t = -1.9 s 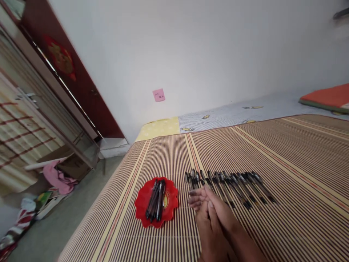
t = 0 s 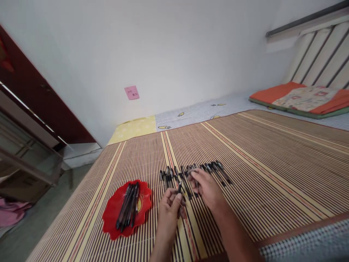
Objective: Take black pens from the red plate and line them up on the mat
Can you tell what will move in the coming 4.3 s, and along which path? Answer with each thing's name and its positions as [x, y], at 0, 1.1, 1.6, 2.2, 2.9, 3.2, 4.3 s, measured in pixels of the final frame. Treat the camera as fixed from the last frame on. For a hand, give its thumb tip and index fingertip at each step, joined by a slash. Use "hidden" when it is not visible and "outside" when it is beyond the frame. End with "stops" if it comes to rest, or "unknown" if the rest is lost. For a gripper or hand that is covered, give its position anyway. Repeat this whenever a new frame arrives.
black pen: [179, 191] [179, 203] [179, 194] [178, 205] [184, 190] stops
left hand: [183, 193]/[181, 195] [182, 192]/[183, 200] [184, 193]/[182, 198] [182, 192]/[183, 199] [186, 205]/[184, 210] [180, 194]/[180, 198] [185, 193]/[184, 194]
right hand: [190, 173]/[190, 176] [181, 181]/[180, 185] [180, 183]/[179, 186] [185, 177]/[184, 178] [202, 166]/[207, 174] [190, 172]/[194, 177] [188, 172]/[187, 176]

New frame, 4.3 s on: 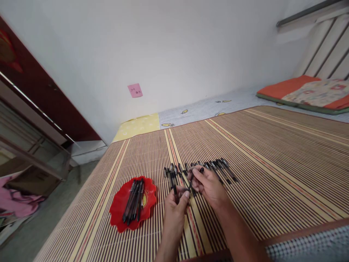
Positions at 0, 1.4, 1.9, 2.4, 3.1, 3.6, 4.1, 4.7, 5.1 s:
black pen: [189, 186] [235, 171] [236, 170] [238, 170] [234, 173] stops
black pen: hidden hidden hidden hidden hidden hidden [132, 188] [177, 184] [180, 185]
left hand: [189, 190]/[188, 190] [226, 221]/[228, 216] [224, 221]/[227, 217] [225, 220]/[226, 216] [199, 196]/[201, 212] [128, 195]/[127, 195] [134, 195]/[134, 199] [179, 187]/[178, 192] [182, 187]/[181, 185]
right hand: [192, 169]/[191, 173] [224, 160]/[229, 164] unknown

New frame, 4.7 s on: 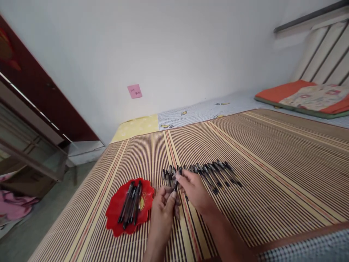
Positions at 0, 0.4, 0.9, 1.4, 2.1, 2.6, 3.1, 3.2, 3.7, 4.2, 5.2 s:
black pen: [176, 186] [179, 188] [177, 191] [178, 191] [179, 206] [181, 204] [189, 189] [191, 186] [186, 184] [184, 188] [176, 192]
left hand: [178, 190]/[176, 194] [181, 190]/[179, 188] [182, 192]/[179, 199] [182, 192]/[176, 196] [179, 189]/[183, 196] [184, 191]/[186, 198] [189, 197]/[186, 210] [190, 202]/[185, 212] [183, 192]/[182, 194] [181, 194]/[180, 200] [183, 200]/[177, 180]
right hand: [177, 174]/[178, 183] [187, 168]/[188, 173] [178, 179]/[181, 185] [178, 179]/[181, 184] [179, 179]/[177, 183] [181, 173]/[182, 178] [196, 162]/[196, 165] [203, 159]/[204, 162] [195, 163]/[195, 165] [193, 167]/[190, 169] [173, 184]/[174, 189]

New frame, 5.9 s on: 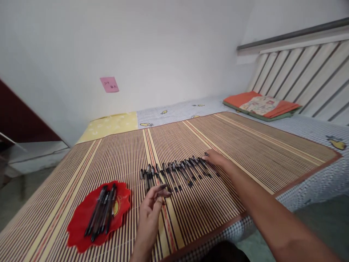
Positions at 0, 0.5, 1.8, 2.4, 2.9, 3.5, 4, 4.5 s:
black pen: hidden hidden hidden hidden hidden [104, 199] [118, 188] [160, 187]
left hand: [162, 193]/[165, 186] [163, 193]/[165, 187] [167, 195]/[170, 193] [142, 190]/[146, 207] [97, 194]/[130, 176] [110, 208]/[108, 207] [118, 195]/[115, 199] [163, 191]/[162, 198]
right hand: [204, 158]/[206, 160] [205, 155]/[207, 158] [209, 156]/[205, 155] [156, 176]/[153, 184] [176, 163]/[152, 170] [163, 174]/[154, 186] [162, 177]/[157, 183] [162, 177]/[164, 183]

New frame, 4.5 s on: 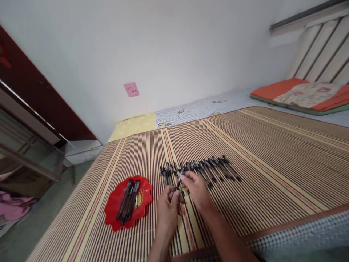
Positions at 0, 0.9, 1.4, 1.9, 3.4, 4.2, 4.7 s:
black pen: [178, 184] [177, 189] [178, 200] [180, 191] [172, 192] [184, 185] [184, 189]
left hand: [182, 188]/[180, 194] [181, 191]/[180, 194] [181, 189]/[182, 195] [185, 190]/[180, 194] [184, 193]/[182, 197] stops
right hand: [181, 175]/[182, 181] [180, 177]/[181, 182] [181, 178]/[180, 183] [180, 178]/[180, 183] [215, 160]/[215, 162] [190, 167]/[191, 171] [190, 171]/[189, 173]

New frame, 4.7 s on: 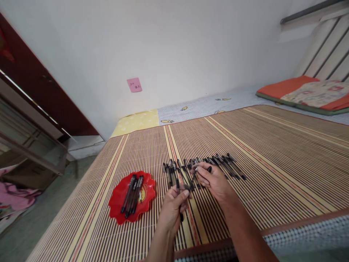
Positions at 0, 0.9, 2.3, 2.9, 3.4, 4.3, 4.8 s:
black pen: [190, 185] [189, 178] hidden [243, 163] stops
left hand: [190, 191]/[187, 189] [191, 191]/[181, 172] [189, 186]/[191, 183] [193, 188]/[195, 197] [178, 185]/[181, 197] [137, 192]/[136, 192] [138, 188]/[135, 192]
right hand: [196, 167]/[194, 169] [192, 172]/[192, 176] unknown

